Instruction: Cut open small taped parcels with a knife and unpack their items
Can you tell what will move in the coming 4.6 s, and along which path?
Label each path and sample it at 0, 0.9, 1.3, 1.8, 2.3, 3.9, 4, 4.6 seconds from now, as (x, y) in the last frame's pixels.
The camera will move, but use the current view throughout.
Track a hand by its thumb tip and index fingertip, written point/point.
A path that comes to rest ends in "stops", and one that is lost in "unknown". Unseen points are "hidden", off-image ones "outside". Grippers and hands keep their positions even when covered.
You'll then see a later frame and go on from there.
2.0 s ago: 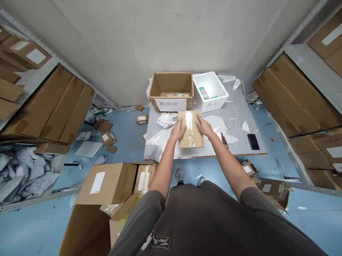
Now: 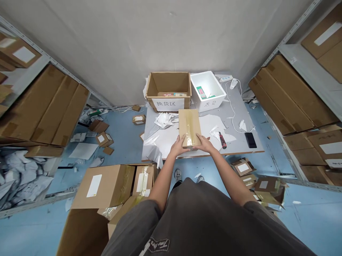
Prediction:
small taped cardboard parcel: (190, 128) (191, 131) (184, 134) (184, 133) (192, 131) (187, 136) (186, 136) (181, 138)
left hand: (190, 149)/(184, 135) (184, 150)/(174, 140) (177, 152)/(169, 142) (180, 152)/(174, 141) (186, 152)/(178, 142) (182, 156)/(173, 145) (180, 156)/(172, 145) (175, 157)/(169, 146)
right hand: (194, 146)/(196, 133) (183, 153)/(178, 139) (193, 150)/(192, 139) (193, 151)/(196, 141) (196, 147)/(194, 138) (185, 158)/(180, 149) (185, 159)/(180, 149) (194, 155)/(194, 143)

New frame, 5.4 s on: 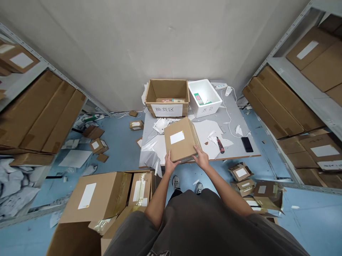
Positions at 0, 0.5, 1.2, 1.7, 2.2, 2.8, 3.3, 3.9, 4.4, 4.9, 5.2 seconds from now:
small taped cardboard parcel: (182, 140) (188, 140) (185, 139) (190, 139) (183, 142) (183, 142) (183, 137) (180, 137) stops
left hand: (180, 161)/(170, 149) (185, 162)/(176, 148) (185, 159)/(179, 147) (183, 159)/(174, 148) (177, 161)/(169, 150) (180, 161)/(171, 150) (182, 160)/(170, 151) (183, 160)/(176, 151) (182, 144)/(175, 135) stops
right hand: (194, 155)/(192, 145) (190, 161)/(185, 152) (191, 158)/(191, 146) (185, 163)/(180, 152) (197, 158)/(196, 146) (196, 159)/(196, 147) (186, 155)/(185, 144) (186, 161)/(181, 152) (195, 152)/(195, 142) (228, 149)/(232, 142) (223, 147)/(224, 142)

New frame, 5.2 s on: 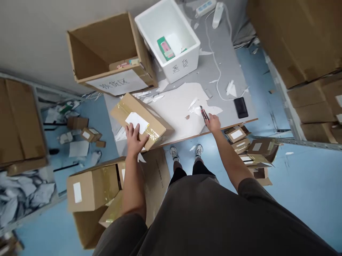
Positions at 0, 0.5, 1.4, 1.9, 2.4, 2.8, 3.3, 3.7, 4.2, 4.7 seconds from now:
small taped cardboard parcel: (141, 122) (141, 124) (142, 130) (142, 129) (140, 126) (142, 125) (139, 127) (143, 127) (146, 128) (147, 131)
red and black utility knife: (205, 115) (182, 114) (125, 111) (121, 112) (139, 125) (155, 143) (161, 146) (163, 143) (181, 137) (188, 131)
left hand: (149, 136)/(139, 125) (149, 136)/(140, 125) (138, 130)/(122, 113) (138, 130)/(123, 113) (137, 130)/(121, 113) (137, 130)/(122, 113) (141, 141)/(146, 126) (146, 145)/(150, 128) (159, 145)/(154, 127) (167, 144)/(168, 127)

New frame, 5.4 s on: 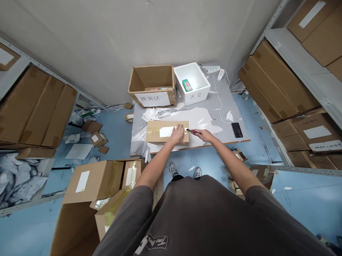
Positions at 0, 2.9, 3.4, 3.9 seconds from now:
red and black utility knife: hidden (192, 133) (191, 128) (191, 126)
left hand: (183, 144)/(185, 130) (174, 128)/(178, 123) (177, 134)/(177, 129) (176, 141)/(178, 131)

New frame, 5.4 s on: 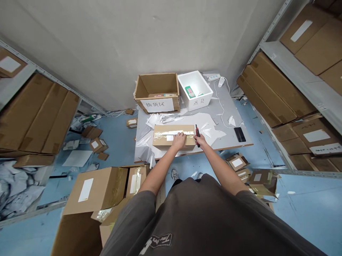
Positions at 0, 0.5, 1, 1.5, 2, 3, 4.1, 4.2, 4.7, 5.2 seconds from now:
small taped cardboard parcel: (174, 137) (174, 136) (174, 137) (174, 136) (174, 136) (175, 137) (173, 133) (175, 133) (174, 132) (166, 136)
red and black utility knife: (197, 133) (200, 135) (203, 137) (200, 137) (200, 136) (201, 135) (186, 120) (184, 119) (191, 137) (188, 124)
left hand: (186, 147)/(187, 137) (187, 148)/(187, 135) (189, 136)/(186, 131) (188, 138)/(187, 129) (188, 134)/(189, 129) (187, 139)/(189, 133) (170, 137)/(162, 131) (170, 139)/(164, 133) (168, 146)/(177, 139) (177, 148)/(178, 135)
right hand: (192, 135)/(197, 135) (195, 133)/(198, 136) (199, 138)/(201, 137) (193, 138)/(198, 139) unknown

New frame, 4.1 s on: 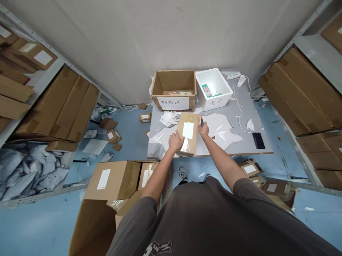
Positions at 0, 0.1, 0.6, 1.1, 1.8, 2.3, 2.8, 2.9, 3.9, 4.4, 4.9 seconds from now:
small taped cardboard parcel: (188, 133) (189, 133) (189, 132) (180, 135) stops
red and black utility knife: (201, 121) (200, 120) (206, 139) (204, 125) (209, 137) (210, 137) (214, 143) (214, 144) (212, 140) (212, 140) (209, 136)
left hand: (184, 137)/(177, 130) (184, 140)/(178, 133) (182, 146)/(192, 140) (191, 149)/(193, 136) (195, 149)/(197, 134) (195, 150)/(196, 133) (195, 150)/(196, 132) (195, 149)/(196, 132) (195, 136)/(198, 125) (193, 137)/(197, 125) (194, 134)/(195, 129)

